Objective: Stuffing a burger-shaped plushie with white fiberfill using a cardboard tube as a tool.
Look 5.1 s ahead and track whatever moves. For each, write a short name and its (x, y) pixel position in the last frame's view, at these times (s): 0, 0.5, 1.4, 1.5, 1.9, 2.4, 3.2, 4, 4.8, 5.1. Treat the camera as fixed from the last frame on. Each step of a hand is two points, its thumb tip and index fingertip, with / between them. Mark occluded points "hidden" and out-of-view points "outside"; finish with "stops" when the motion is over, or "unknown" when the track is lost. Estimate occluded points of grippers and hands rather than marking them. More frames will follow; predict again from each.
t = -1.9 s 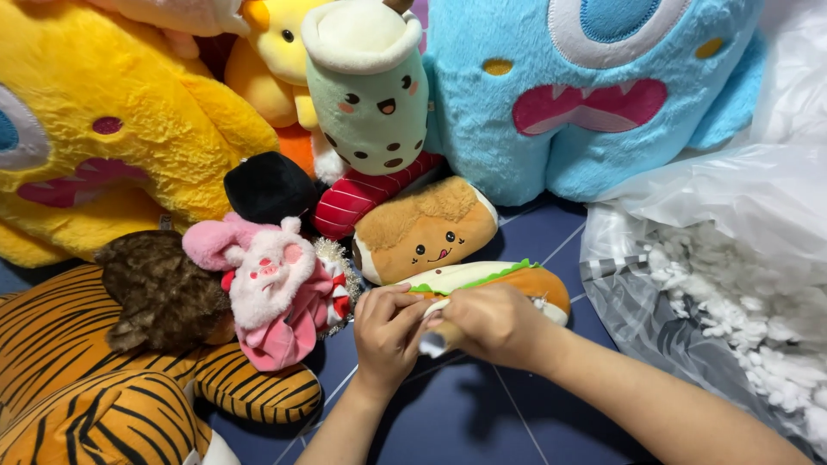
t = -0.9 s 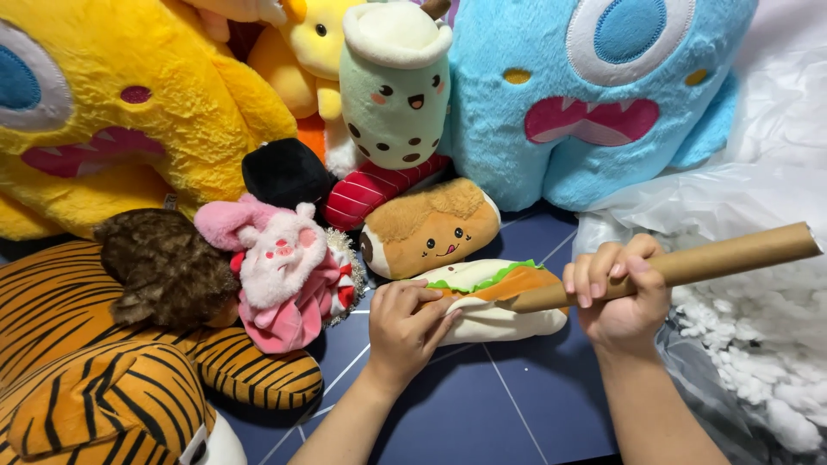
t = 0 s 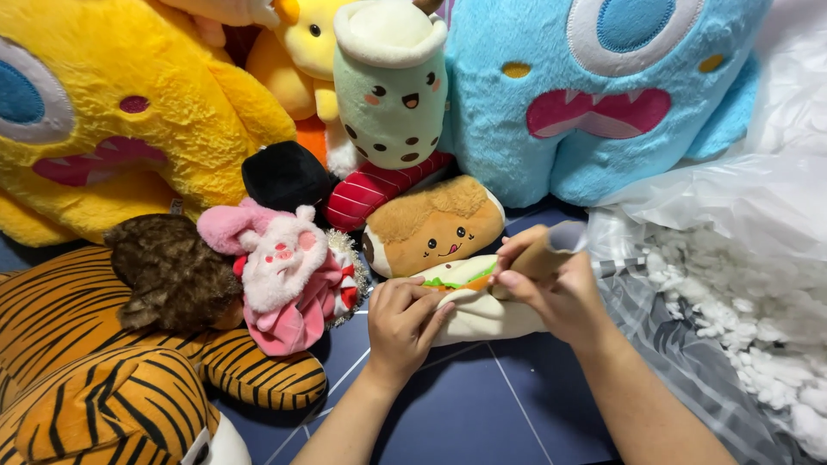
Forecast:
burger-shaped plushie: (473, 302) (476, 297) (491, 315) (501, 327) (515, 364) (541, 380) (486, 354) (478, 374) (458, 366) (466, 368)
brown cardboard tube: (538, 260) (551, 277) (639, 338) (645, 340) (618, 349) (632, 346) (589, 322) (540, 365) (544, 362) (531, 361)
left hand: (450, 302)/(447, 297) (449, 298)/(445, 295) (452, 327)/(430, 275) (458, 352)/(457, 296) (479, 374)/(488, 352) (454, 355)/(470, 305) (418, 312)/(386, 269) (437, 327)/(399, 273) (410, 303)/(400, 261) (433, 313)/(421, 279)
right hand: (496, 275)/(496, 266) (509, 260)/(526, 289) (620, 329)/(619, 317) (629, 336)/(628, 326) (629, 359)/(605, 338) (692, 339)/(633, 333) (644, 324)/(634, 314) (546, 381)/(535, 346) (550, 376)/(541, 345) (527, 370)/(516, 340)

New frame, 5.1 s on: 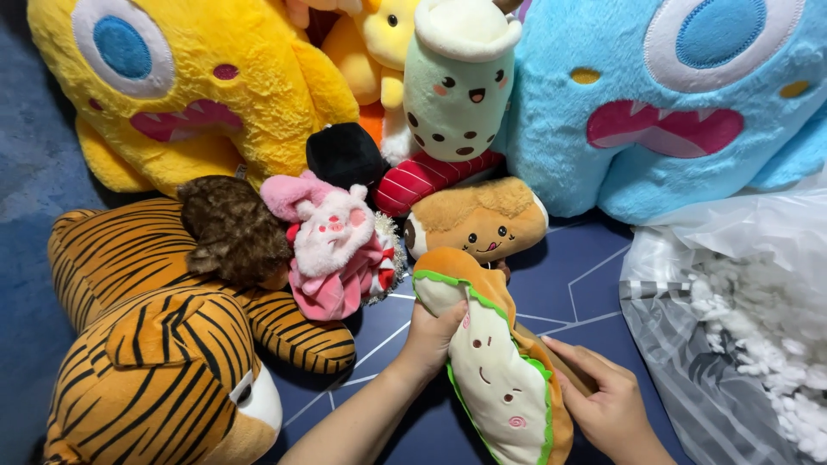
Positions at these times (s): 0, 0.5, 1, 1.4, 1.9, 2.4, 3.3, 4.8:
burger-shaped plushie: (494, 359) (489, 354) (488, 357) (479, 362) (486, 363) (483, 358) (486, 344) (508, 301)
brown cardboard tube: (558, 364) (581, 360) (597, 365) (566, 382) (553, 382) (538, 367) (624, 346) (746, 275)
left hand: (469, 302)/(460, 269) (449, 279)/(450, 262) (445, 285)/(437, 238) (438, 300)/(450, 257) (467, 300)/(454, 270) (464, 297)/(444, 267) (436, 272)/(429, 254) (483, 320)/(462, 279)
right hand: (553, 372)/(546, 341) (593, 378)/(586, 349) (618, 385)/(608, 357) (578, 373)/(553, 370) (543, 382)/(541, 350) (524, 356)/(506, 355) (672, 380)/(680, 404) (587, 282)/(625, 296)

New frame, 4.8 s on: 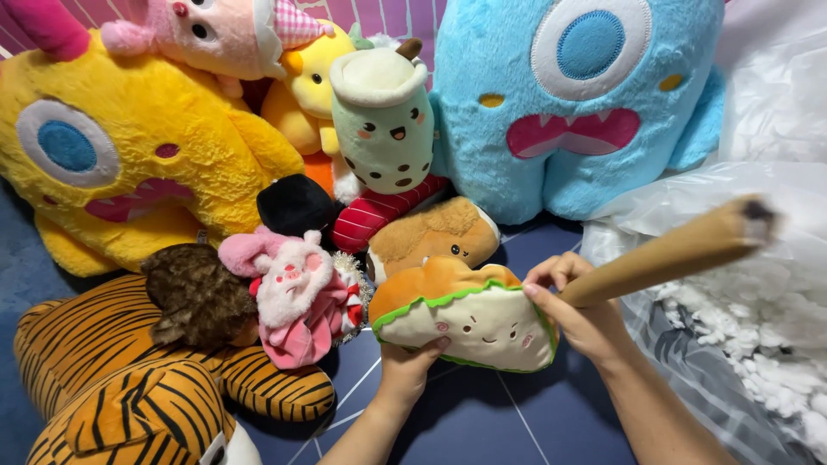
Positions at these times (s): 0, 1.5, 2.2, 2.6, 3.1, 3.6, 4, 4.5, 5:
burger-shaped plushie: (465, 316) (448, 315) (460, 312) (489, 318) (471, 300) (470, 308) stops
brown cardboard tube: (662, 256) (564, 273) (642, 277) (656, 236) (624, 223) (614, 238) (635, 257) (629, 269) (626, 262)
left hand: (448, 339)/(423, 302) (436, 345)/(404, 298) (436, 335)/(423, 304) (372, 310)/(397, 282) (411, 325)/(401, 271) (404, 318)/(400, 277) (402, 314)/(399, 296) (500, 374)/(468, 310) (416, 346)/(362, 296)
right hand: (529, 286)/(565, 293) (522, 350)/(548, 333) (536, 321)/(566, 320) (556, 309)/(589, 308) (559, 291)/(582, 304) (541, 299)/(574, 309) (545, 300)/(574, 313) stops

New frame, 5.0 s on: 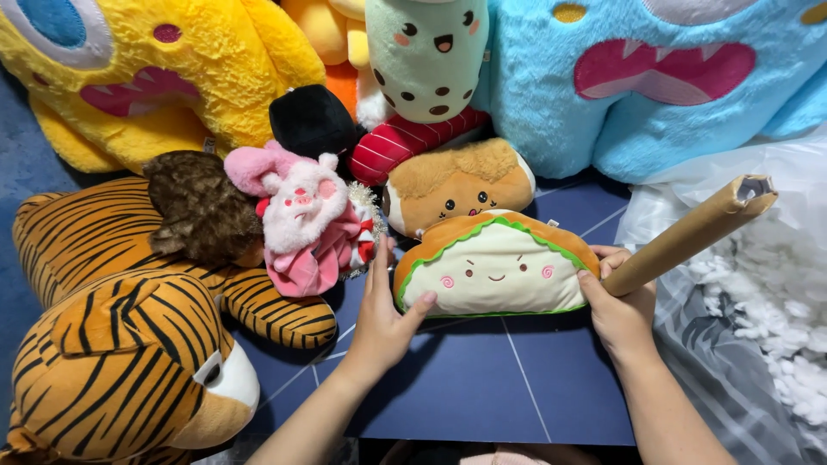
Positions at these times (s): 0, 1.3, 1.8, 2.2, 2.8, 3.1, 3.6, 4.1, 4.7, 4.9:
burger-shaped plushie: (495, 266) (499, 276) (493, 274) (487, 276) (534, 323) (574, 369) (496, 314) (482, 286) stops
brown cardboard tube: (687, 238) (682, 224) (680, 222) (661, 223) (647, 207) (597, 216) (564, 226) (675, 287) (594, 266) (594, 266)
left hand: (432, 295)/(380, 234) (445, 316)/(425, 243) (429, 318)/(413, 243) (461, 343)/(407, 283) (504, 302)/(504, 260) (556, 350)/(562, 256) (429, 264)/(423, 276) (425, 282)/(411, 244) (446, 303)/(429, 263) (444, 297)/(427, 262)
right hand: (581, 272)/(605, 284) (580, 269)/(603, 283) (586, 259)/(609, 282) (571, 269)/(594, 288) (572, 272)/(583, 286) (565, 304)/(562, 294) (592, 273)/(582, 281) (702, 348)/(707, 326) (677, 279)/(679, 253) (708, 265)/(708, 221)

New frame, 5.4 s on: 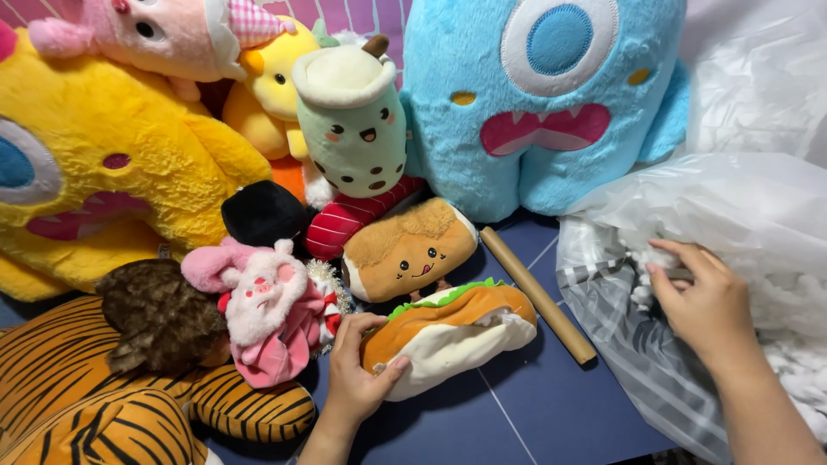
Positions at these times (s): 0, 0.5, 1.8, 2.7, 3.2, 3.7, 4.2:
handful of white fiberfill: (655, 267) (652, 274) (644, 300) (651, 321) (655, 309) (659, 295) (683, 293)
right hand: (655, 268)/(653, 244) (634, 293)/(641, 251) (628, 295)/(663, 261) (645, 315)/(645, 320) (601, 304)/(615, 261) (636, 281)/(660, 291) (688, 275)/(686, 277)

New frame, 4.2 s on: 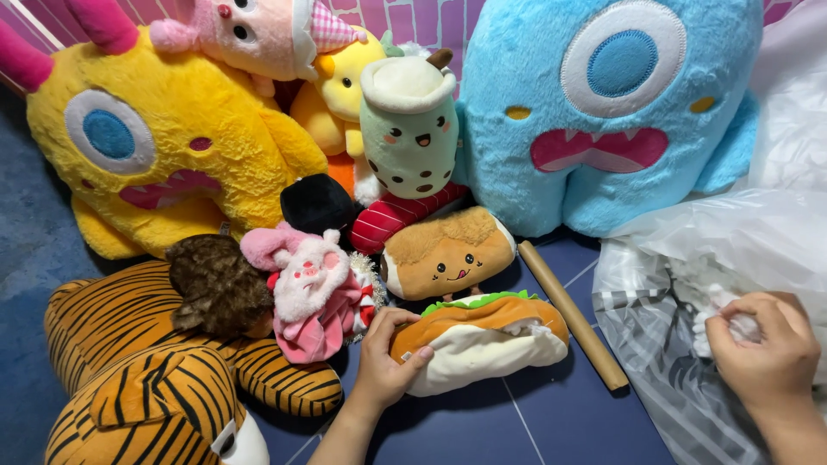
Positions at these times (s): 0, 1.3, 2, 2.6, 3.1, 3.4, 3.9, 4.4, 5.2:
burger-shaped plushie: (478, 342) (467, 341) (470, 339) (476, 341) (466, 338) (462, 340) (463, 335) (460, 345) (463, 349)
handful of white fiberfill: (726, 331) (527, 328) (524, 335) (538, 324) (514, 329) (519, 327) (507, 320) (512, 312) (517, 319)
left hand: (430, 346)/(418, 321) (430, 343)/(418, 319) (432, 348)/(421, 322) (445, 353)/(433, 331) (417, 336)/(406, 320) (416, 340)/(406, 325) (411, 334)/(402, 323) (404, 331)/(406, 317) (420, 347)/(436, 344)
right hand: (735, 312)/(731, 314) (532, 360)/(508, 339) (509, 337)/(532, 312) (538, 320)/(528, 284) (515, 324)/(511, 294) (542, 313)/(519, 296) (529, 339)/(535, 288) (538, 318)/(546, 322) (581, 301)/(585, 308)

